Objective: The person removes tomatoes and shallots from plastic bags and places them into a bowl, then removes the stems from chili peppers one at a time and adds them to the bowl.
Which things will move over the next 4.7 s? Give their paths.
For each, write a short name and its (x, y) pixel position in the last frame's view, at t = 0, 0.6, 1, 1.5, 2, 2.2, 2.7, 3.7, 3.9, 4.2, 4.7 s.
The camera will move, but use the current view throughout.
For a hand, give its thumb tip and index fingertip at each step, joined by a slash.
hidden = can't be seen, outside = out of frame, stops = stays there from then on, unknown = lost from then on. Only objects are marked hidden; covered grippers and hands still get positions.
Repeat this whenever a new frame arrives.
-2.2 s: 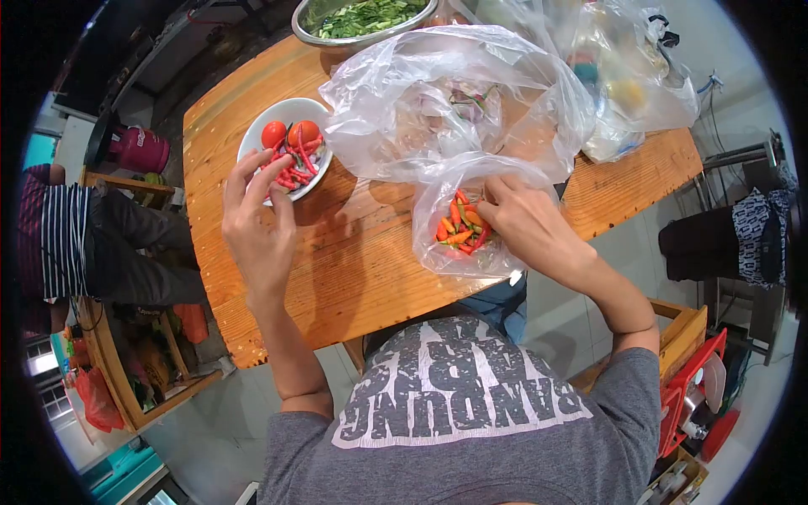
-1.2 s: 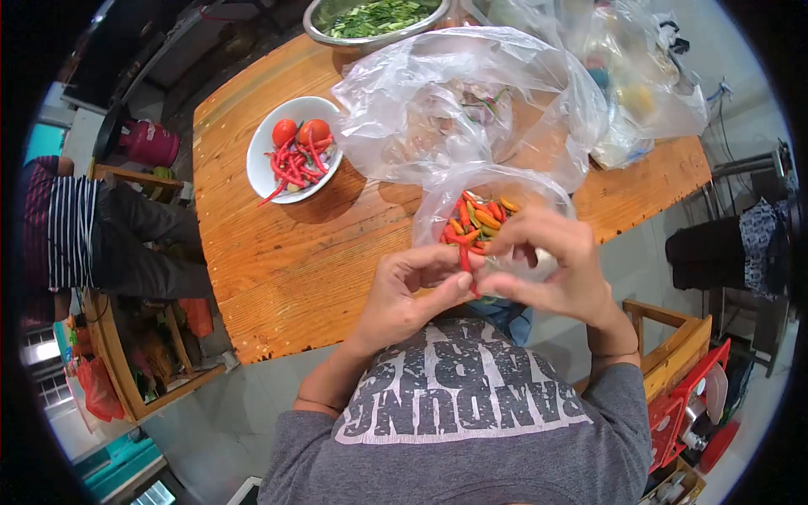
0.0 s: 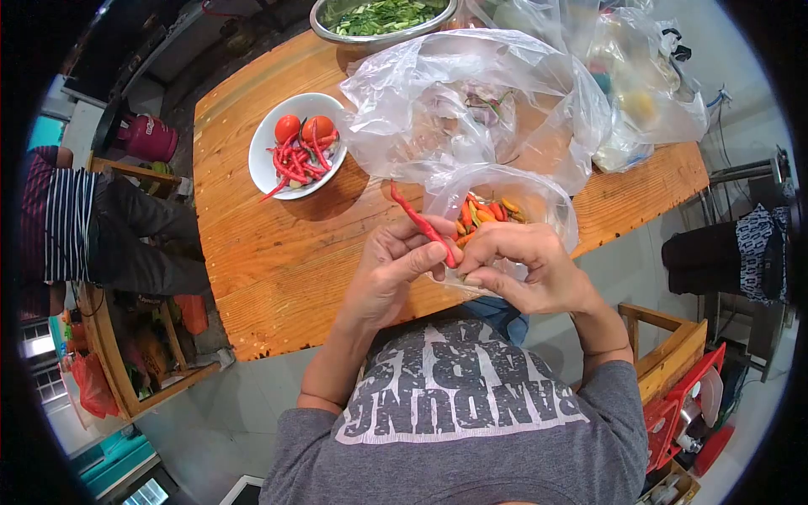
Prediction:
small clear plastic bag of chilies: (497, 217) (497, 217) (486, 239) (468, 228) (470, 227) (472, 227) (472, 227) (472, 227) (472, 227) (472, 227) (449, 237)
long red chili: (425, 227) (287, 171) hidden hidden hidden hidden hidden hidden hidden hidden hidden
slender red chili: hidden hidden hidden hidden hidden (445, 256) (449, 256) (287, 161) (293, 166) hidden hidden
left hand: (436, 253)/(444, 230) (269, 163)/(261, 152) (412, 234)/(407, 206) (399, 247)/(422, 187) (408, 244)/(438, 201) (449, 261)/(459, 223) (447, 263)/(457, 244) (287, 160)/(298, 143) (288, 162)/(302, 142) (444, 264)/(455, 247) (440, 282)/(424, 256)
right hand: (471, 280)/(470, 268) (527, 170)/(529, 153) (468, 319)/(450, 309) (460, 223)/(448, 207) (473, 236)/(473, 220) (476, 262)/(470, 247) (475, 257)/(473, 243) (513, 130)/(508, 116) (504, 144)/(498, 127) (482, 264)/(489, 248) (467, 258)/(473, 224)

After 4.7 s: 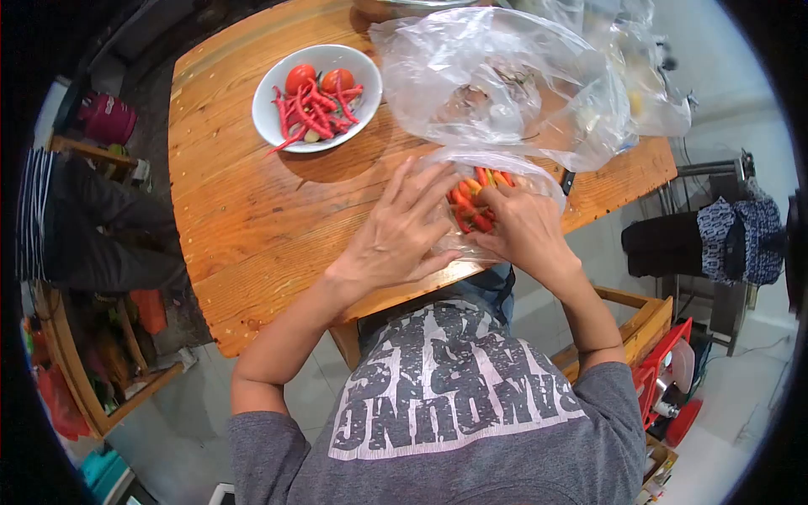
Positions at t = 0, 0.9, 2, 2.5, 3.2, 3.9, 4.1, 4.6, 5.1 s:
small clear plastic bag of chilies: (487, 202) (512, 182) stops
small chili: hidden hidden (491, 234) (488, 259) (316, 99) hidden hidden hidden hidden
thin orange-red chili: hidden hidden hidden hidden hidden hidden (501, 213) (466, 233) (456, 231)
left hand: (455, 254)/(437, 227) (466, 229)/(452, 215) (487, 251)/(487, 236) (481, 265)/(483, 250) (302, 106)/(311, 89) (401, 185)/(420, 160) (467, 237)/(467, 208) (465, 241)/(466, 222) (464, 244)/(461, 224)
right hand: (477, 230)/(484, 196) (501, 191)/(506, 174) (505, 240)/(506, 230) (499, 260)/(499, 248) (558, 114)/(561, 98) (483, 208)/(476, 190) (505, 228)/(501, 205) (484, 234)/(486, 221) (490, 242)/(490, 240)

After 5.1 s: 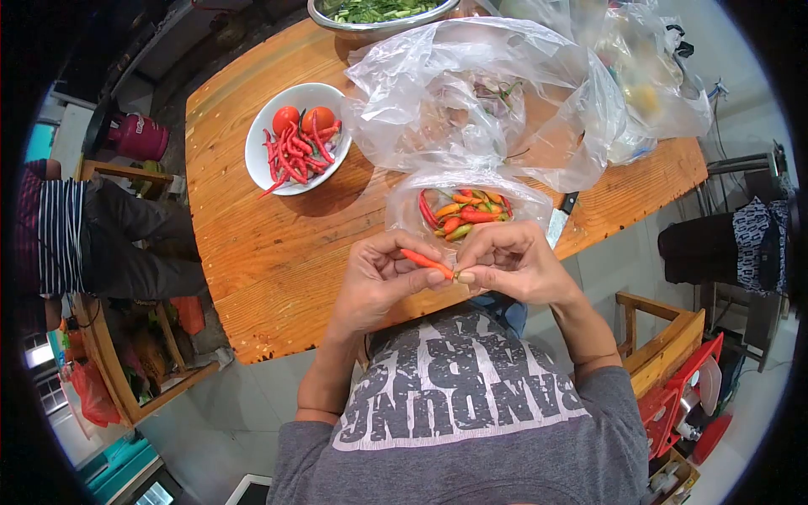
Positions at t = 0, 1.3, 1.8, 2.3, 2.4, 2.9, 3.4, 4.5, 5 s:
long curved red chili: hidden (427, 217) (445, 276) (449, 262) (448, 263) (457, 278) (451, 305) (313, 140) (313, 140)
left hand: (437, 275)/(434, 255) (410, 230)/(406, 216) (419, 260)/(406, 237) (441, 257)/(445, 242) (442, 257)/(447, 245) (456, 263)/(461, 252) (465, 307)/(463, 299) (360, 215)/(373, 196) (414, 245)/(424, 219)
right hand: (463, 274)/(463, 271) (439, 238)/(450, 225) (489, 297)/(492, 281) (475, 288)/(483, 275) (472, 292)/(476, 278) (472, 258)/(469, 243) (481, 304)/(473, 291) (456, 238)/(450, 220) (460, 239)/(452, 226)

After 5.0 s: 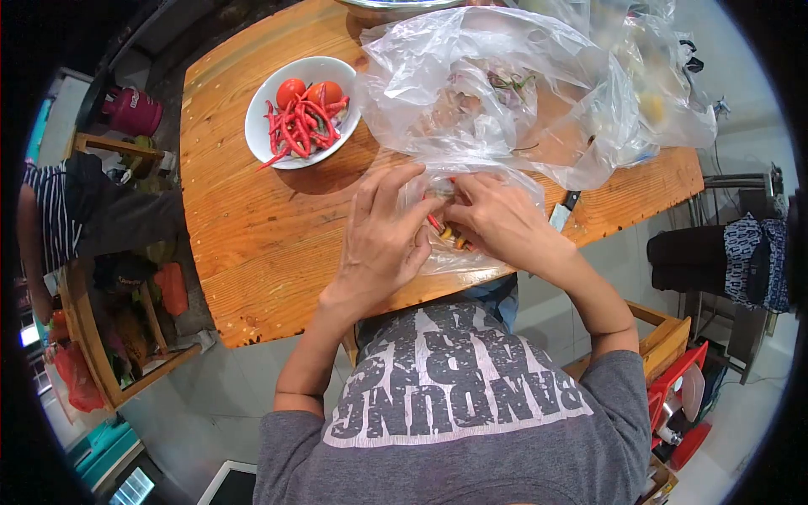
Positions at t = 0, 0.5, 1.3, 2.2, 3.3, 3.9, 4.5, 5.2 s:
small orange chili: hidden (480, 224) (480, 239) (304, 124) (297, 121) stops
small red-orange chili: hidden hidden hidden hidden hidden hidden (465, 302) (297, 130)
left hand: (417, 230)/(431, 204) (453, 219)/(463, 199) (464, 244)/(470, 227) (297, 137)/(293, 126) (435, 238)/(453, 182) (442, 254)/(446, 191) (473, 313)/(478, 290) (296, 137)/(301, 117)
right hand: (463, 228)/(457, 213) (496, 227)/(493, 214) (495, 237)/(485, 229) (497, 226)/(484, 199) (489, 234)/(496, 201) (496, 239)/(496, 220) (490, 310)/(487, 297) (538, 131)/(538, 108)

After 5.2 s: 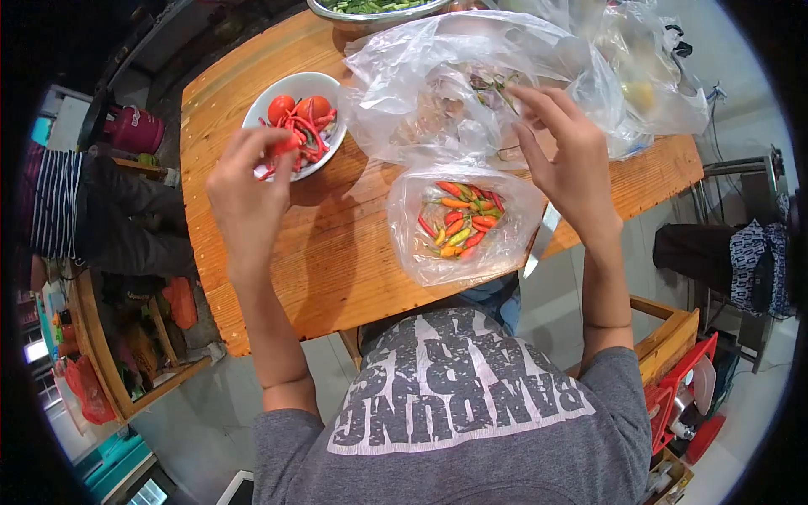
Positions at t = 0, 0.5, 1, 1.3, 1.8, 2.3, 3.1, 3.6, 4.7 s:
small red-orange chili: (287, 145) (316, 92) stops
small yellow-orange chili: (451, 251) (451, 251) (452, 245) (455, 249) (460, 244) (296, 131) (299, 102) stops
small yellow-green chili: (460, 236) (460, 236) (460, 236) (460, 236) (460, 236) (460, 236) (457, 243) (455, 251) (306, 135)
left hand: (286, 152)/(290, 133) (350, 205)/(366, 171) (422, 243)/(434, 211) (458, 262)/(461, 231) (461, 254)/(465, 234) (295, 138)/(289, 125) (376, 201)/(372, 175) (450, 262)/(458, 240) (302, 146)/(303, 125)
right hand: (520, 130)/(518, 106) (466, 256)/(460, 239) (466, 259)/(453, 242) (481, 257)/(471, 240) (481, 246)/(472, 233) (539, 116)/(534, 95) (466, 256)/(468, 236) (477, 260)/(480, 247) (526, 123)/(511, 99)

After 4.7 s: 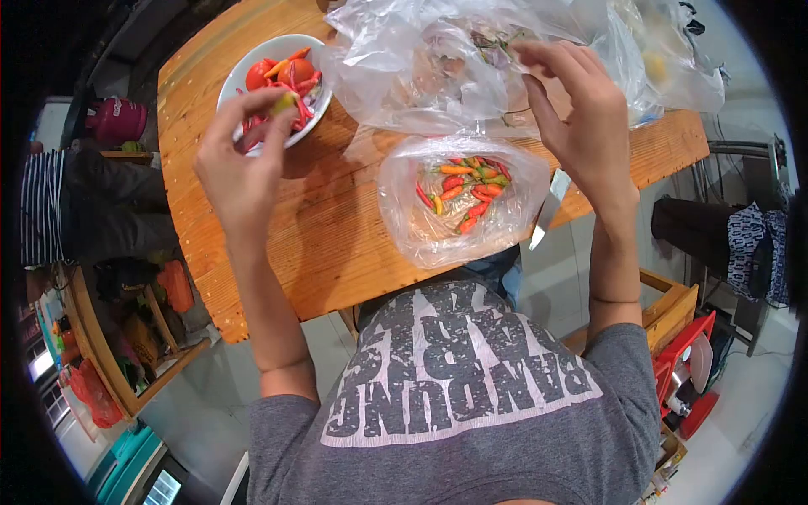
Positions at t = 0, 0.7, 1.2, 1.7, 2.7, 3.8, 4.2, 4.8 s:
small clear plastic bag of chilies: (461, 197) (461, 197) (461, 197) (461, 197) (461, 197) (462, 180) (474, 184) (468, 180)
small yellow-green chili: (284, 102) (259, 80) stops
small orange-red chili: hidden hidden (479, 216) (458, 219) (262, 87) hidden hidden hidden
small yellow-orange chili: hidden hidden hidden hidden hidden hidden (517, 232) (487, 260)
left hand: (281, 115)/(280, 92) (324, 143)/(333, 113) (464, 238)/(464, 200) (458, 233)/(466, 217) (260, 89)/(260, 79) (425, 183)/(422, 117) (431, 186)/(447, 137) (479, 285)/(481, 256)
right hand: (536, 84)/(521, 56) (489, 216)/(486, 197) (488, 227)/(493, 198) (484, 222)/(479, 198) (543, 88)/(532, 68) (482, 215)/(476, 196) (531, 240)/(519, 220) (501, 268)/(503, 251)

